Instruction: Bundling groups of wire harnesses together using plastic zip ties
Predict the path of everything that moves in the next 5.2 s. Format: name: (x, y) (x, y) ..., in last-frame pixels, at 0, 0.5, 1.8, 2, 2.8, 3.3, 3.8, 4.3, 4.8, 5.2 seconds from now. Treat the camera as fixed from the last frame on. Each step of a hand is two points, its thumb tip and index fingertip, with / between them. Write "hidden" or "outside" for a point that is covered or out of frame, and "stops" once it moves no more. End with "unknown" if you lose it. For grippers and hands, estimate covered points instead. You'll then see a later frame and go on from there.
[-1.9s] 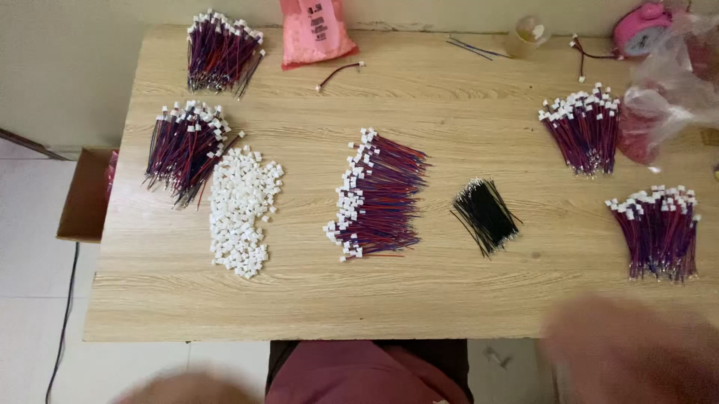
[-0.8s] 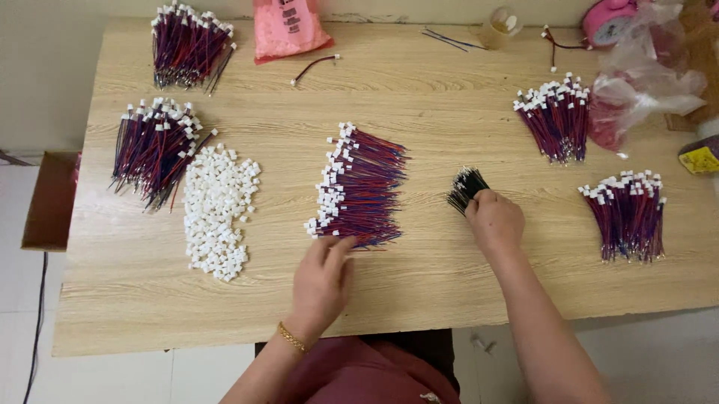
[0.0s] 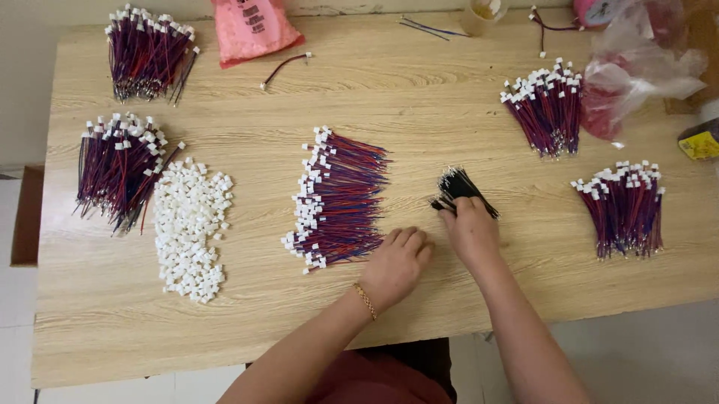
small bunch of black wires: hidden hidden (421, 250) (347, 288) (364, 234) (323, 270) (343, 271) stops
red and blue wire harness with white connector: hidden hidden hidden hidden (330, 235) (314, 268) (325, 267) stops
left hand: (424, 257)/(429, 249) (424, 240)/(434, 227) (329, 271)/(331, 260) (279, 273)/(277, 249) (297, 226)/(298, 211) (310, 274)/(306, 255) (309, 267)/(315, 253) stops
right hand: (443, 212)/(455, 204) (457, 201)/(466, 199) (403, 256)/(402, 252) (338, 293)/(339, 284) (347, 238)/(349, 240) (313, 277)/(313, 265) (327, 273)/(328, 267) stops

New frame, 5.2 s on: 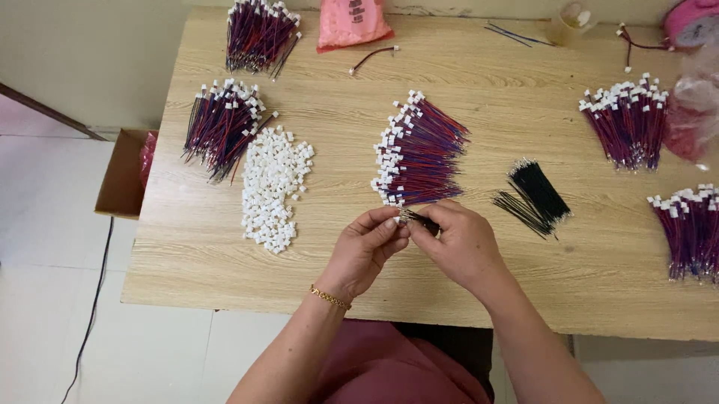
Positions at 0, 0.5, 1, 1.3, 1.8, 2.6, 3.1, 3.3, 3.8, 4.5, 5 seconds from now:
small bunch of black wires: (424, 222) (428, 225) (425, 223) (418, 225) (415, 230) (442, 207) (438, 209) (437, 211) (436, 214) (429, 223) (421, 231)
red and blue wire harness with white connector: (404, 223) (408, 225) (406, 225) (405, 226) (402, 237) (409, 249) stops
red and blue wire harness with white connector: hidden hidden hidden hidden hidden hidden (408, 203) (409, 203) (408, 203) (402, 220) (400, 231)
left hand: (393, 223)/(398, 212) (396, 226)/(400, 215) (395, 225)/(399, 215) (396, 227)/(399, 219) (393, 238)/(395, 232) (396, 202)/(396, 195) (392, 206)/(391, 200) (393, 206)/(391, 199) (396, 212)/(402, 203) (389, 224)/(396, 216) (386, 229)/(394, 221)
right hand: (408, 224)/(413, 221) (412, 225)/(416, 223) (410, 225)/(415, 225) (407, 226)/(411, 225) (412, 233)/(412, 233) (426, 209)/(425, 203) (423, 211)/(422, 211) (422, 214)/(422, 213) (417, 214)/(417, 209) (409, 226)/(412, 220) (402, 231)/(404, 226)

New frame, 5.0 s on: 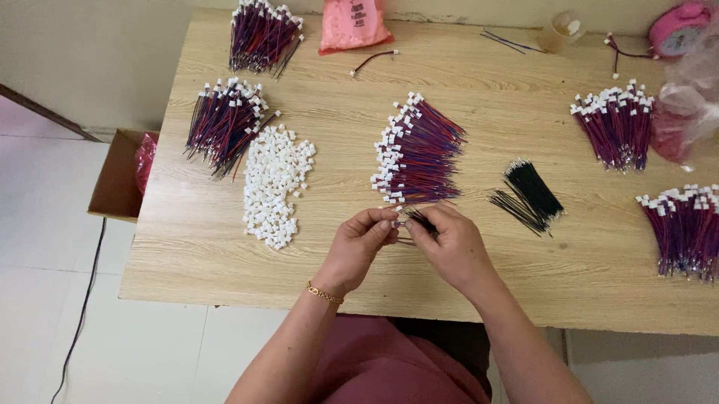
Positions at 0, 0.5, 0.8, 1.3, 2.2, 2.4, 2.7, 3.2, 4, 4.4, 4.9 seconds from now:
small bunch of black wires: (424, 222) (420, 224) (412, 230) (460, 199) (433, 219) (431, 226) (425, 228) (423, 226) (418, 227) (417, 227) (412, 230)
red and blue wire harness with white connector: (402, 224) (402, 227) (401, 232) (413, 238) (413, 238) (413, 238) hidden hidden hidden hidden hidden
red and blue wire harness with white connector: hidden hidden hidden hidden (407, 215) (408, 219) (404, 223) (400, 224) (399, 224) (399, 227) (397, 233)
left hand: (388, 224)/(395, 216) (392, 226)/(397, 218) (394, 233)/(398, 225) (387, 227)/(387, 220) (397, 220)/(399, 208) (404, 224)/(403, 214) (397, 222)/(398, 218) (390, 225)/(392, 217) (391, 226)/(392, 218) (390, 230)/(393, 223) (390, 235)/(393, 229)
right hand: (405, 222)/(407, 218) (404, 226)/(410, 222) (404, 232)/(407, 228) (453, 199)/(451, 205) (421, 219)/(419, 217) (418, 225)/(417, 220) (410, 230)/(411, 224) (404, 230)/(411, 226) (400, 228)/(410, 224) (402, 230)/(406, 228) (401, 234)/(402, 231)

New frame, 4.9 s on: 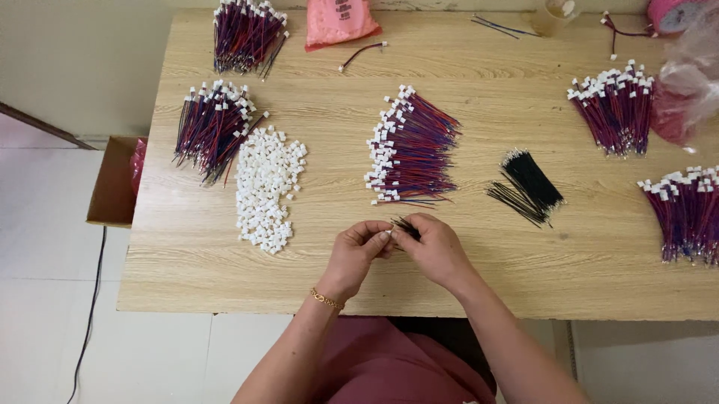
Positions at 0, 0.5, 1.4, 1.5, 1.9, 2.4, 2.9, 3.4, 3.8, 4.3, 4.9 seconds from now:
small bunch of black wires: (408, 229) (407, 228) (414, 219) (412, 223) (413, 228) (418, 224) (417, 225) (410, 228) (445, 196) (428, 199) (415, 214)
red and blue wire harness with white connector: hidden hidden (389, 212) (389, 217) (395, 228) (396, 228) (396, 230) (396, 233) (405, 219) (405, 219) hidden
red and blue wire harness with white connector: hidden hidden hidden hidden hidden hidden hidden hidden hidden (398, 195) (393, 212)
left hand: (386, 234)/(389, 228) (387, 234)/(390, 229) (376, 218)/(377, 206) (381, 223)/(382, 212) (390, 226)/(391, 222) (384, 228)/(390, 218) (387, 231)/(392, 221) (390, 232)/(395, 222) (372, 210)/(373, 204) (373, 192)/(376, 186) (379, 215)/(382, 206)
right hand: (396, 233)/(398, 230) (398, 231)/(399, 231) (404, 222)/(404, 221) (399, 225)/(399, 222) (398, 230)/(398, 225) (402, 227)/(409, 222) (402, 229)/(410, 226) (398, 230)/(403, 225) (436, 199)/(432, 195) (419, 203)/(415, 201) (400, 216)/(403, 208)

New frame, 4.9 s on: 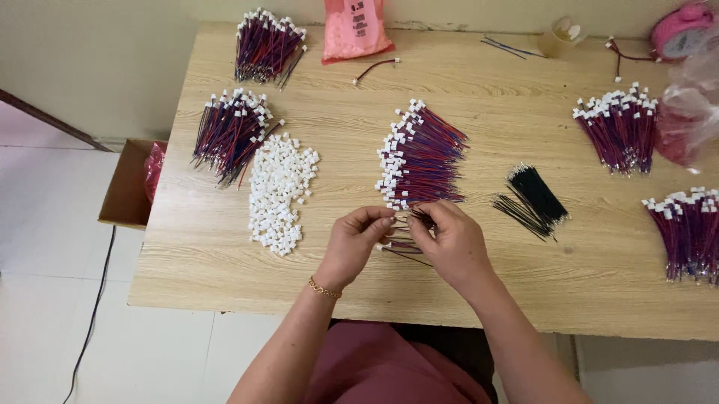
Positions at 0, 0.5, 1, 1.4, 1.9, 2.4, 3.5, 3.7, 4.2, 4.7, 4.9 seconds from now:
small bunch of black wires: (425, 220) (423, 224) (413, 231) (456, 202) (452, 223) (454, 217) (459, 232) (452, 219) (447, 215) (443, 220) (442, 221)
red and blue wire harness with white connector: (402, 219) (401, 226) (399, 233) (418, 229) (418, 229) (418, 229) hidden hidden hidden hidden hidden
red and blue wire harness with white connector: hidden hidden hidden hidden (423, 203) (424, 206) (424, 205) (422, 205) (424, 208) (417, 218) (416, 218)
left hand: (389, 220)/(392, 212) (390, 224)/(396, 217) (395, 232)/(399, 227) (388, 224)/(387, 219) (407, 210)/(407, 206) (410, 219)/(413, 214) (406, 209)/(406, 204) (406, 207)/(405, 203) (415, 210)/(415, 204) (410, 218)/(413, 216) (406, 220)/(408, 217)
right hand: (410, 220)/(413, 213) (406, 227)/(411, 222) (401, 230)/(407, 228) (447, 202)/(443, 205) (451, 201)/(445, 205) (463, 200)/(459, 198) (454, 211)/(454, 215) (442, 215)/(443, 218) (431, 216)/(432, 212) (421, 223)/(422, 216) (420, 224)/(422, 217)

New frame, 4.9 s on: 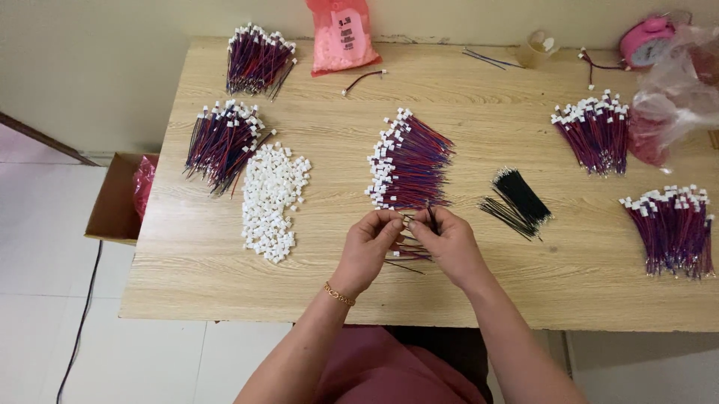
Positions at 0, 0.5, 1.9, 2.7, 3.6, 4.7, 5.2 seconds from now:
small bunch of black wires: (433, 221) (428, 224) (451, 204) (440, 217) (429, 225) (423, 228) (419, 229)
red and blue wire harness with white connector: (408, 220) (402, 227) (410, 236) (410, 236) hidden hidden hidden
red and blue wire harness with white connector: hidden hidden hidden (412, 208) (404, 221) (400, 227) (397, 228)
left hand: (398, 222)/(401, 219) (387, 223)/(396, 217) (384, 231)/(386, 224) (395, 204)/(396, 202) (394, 227)/(397, 219) (389, 229)/(392, 217) (388, 229)/(390, 216)
right hand: (412, 225)/(414, 218) (409, 230)/(411, 225) (439, 202)/(435, 218) (425, 213)/(424, 208) (409, 229)/(411, 223) stops

